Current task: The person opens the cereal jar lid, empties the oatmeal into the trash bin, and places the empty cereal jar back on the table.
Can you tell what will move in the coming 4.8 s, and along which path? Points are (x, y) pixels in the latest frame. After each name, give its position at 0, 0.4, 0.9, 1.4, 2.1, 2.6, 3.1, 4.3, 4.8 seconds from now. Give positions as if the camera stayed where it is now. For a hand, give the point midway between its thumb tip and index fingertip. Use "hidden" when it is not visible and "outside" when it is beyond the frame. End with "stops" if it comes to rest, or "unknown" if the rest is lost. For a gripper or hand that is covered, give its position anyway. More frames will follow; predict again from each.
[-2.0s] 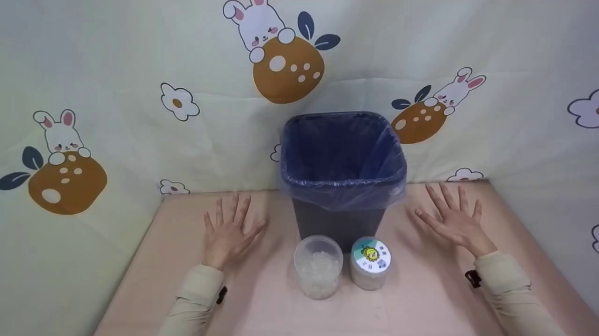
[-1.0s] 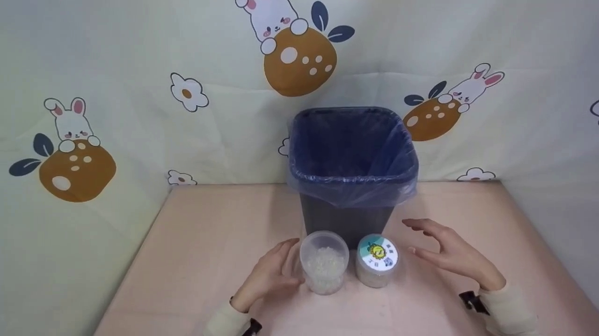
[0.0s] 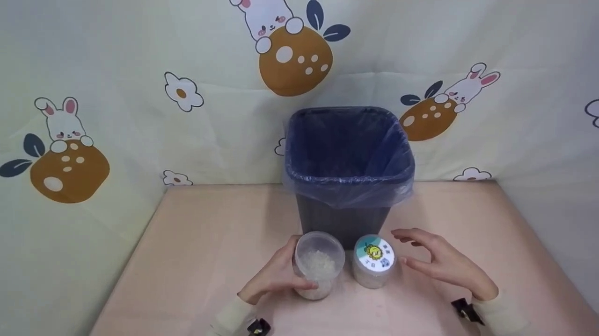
clear plastic oatmeal jar: (317, 271) (308, 266) (326, 265) (340, 264) (341, 269) (338, 270) (342, 276) (342, 267) (342, 272)
translucent round jar lid: (319, 255) (311, 251) (334, 252) (356, 253) (361, 259) (362, 264) (366, 274) (362, 265) (367, 268)
left hand: (311, 264) (301, 261) (322, 261) (340, 257) (343, 265) (342, 267) (348, 277) stops
right hand: (393, 250) (387, 247) (360, 249) (346, 257) (348, 265) (349, 272) (357, 293) (356, 251) (356, 270)

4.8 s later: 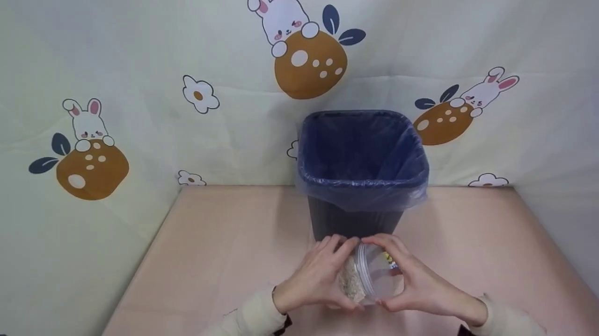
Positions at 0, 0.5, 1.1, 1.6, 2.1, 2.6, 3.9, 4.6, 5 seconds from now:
clear plastic oatmeal jar: (353, 275) (341, 290) (320, 281) (309, 276) (309, 285) (308, 289) (306, 289) (294, 288) (277, 275)
translucent round jar lid: (379, 272) (377, 286) (400, 265) (432, 249) stops
left hand: (356, 276) (350, 286) (323, 277) (309, 272) (310, 279) (310, 285) (306, 285) (294, 283) (278, 271)
right hand: (367, 274) (367, 299) (395, 277) (425, 252) (422, 250) (426, 229) (405, 147) (407, 149) (411, 151)

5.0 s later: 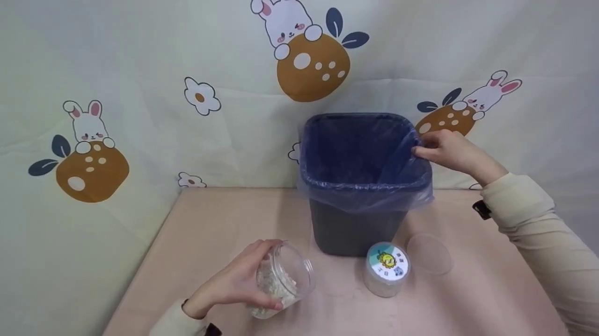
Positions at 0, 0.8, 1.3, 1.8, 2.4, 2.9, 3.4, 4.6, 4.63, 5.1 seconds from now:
clear plastic oatmeal jar: (279, 279) (258, 188) (274, 139) (291, 128) (293, 127) (295, 127) (305, 129) (299, 122) (298, 122) (293, 122)
left hand: (279, 276) (255, 189) (272, 138) (293, 130) (299, 130) (301, 129) (309, 133) (300, 128) stops

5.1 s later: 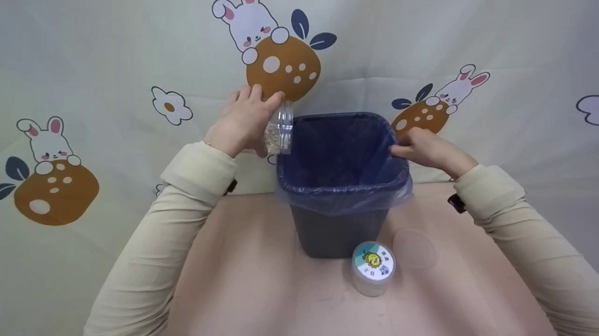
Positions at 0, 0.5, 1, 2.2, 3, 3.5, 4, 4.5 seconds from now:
clear plastic oatmeal jar: (267, 128) (273, 126) (275, 126) stops

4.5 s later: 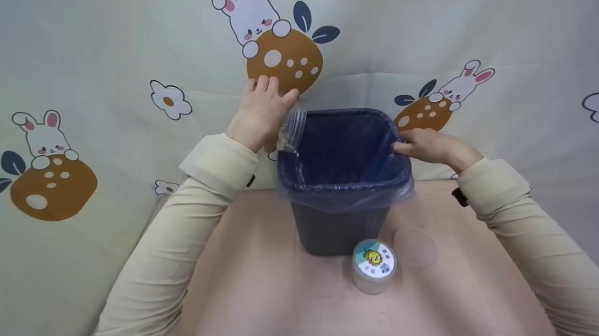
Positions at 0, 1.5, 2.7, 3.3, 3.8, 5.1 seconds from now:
left hand: (276, 128) (277, 128) (280, 125) (283, 125) (284, 122) (286, 119)

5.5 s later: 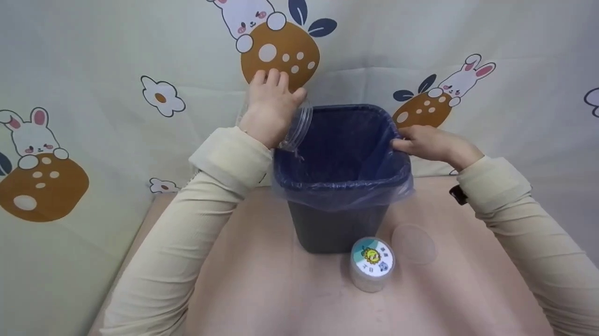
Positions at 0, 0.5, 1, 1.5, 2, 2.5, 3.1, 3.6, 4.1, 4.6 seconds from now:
left hand: (283, 111) (285, 108) (286, 109) (286, 112) (285, 113) (288, 114) (289, 111) (288, 113) (290, 112) (296, 108)

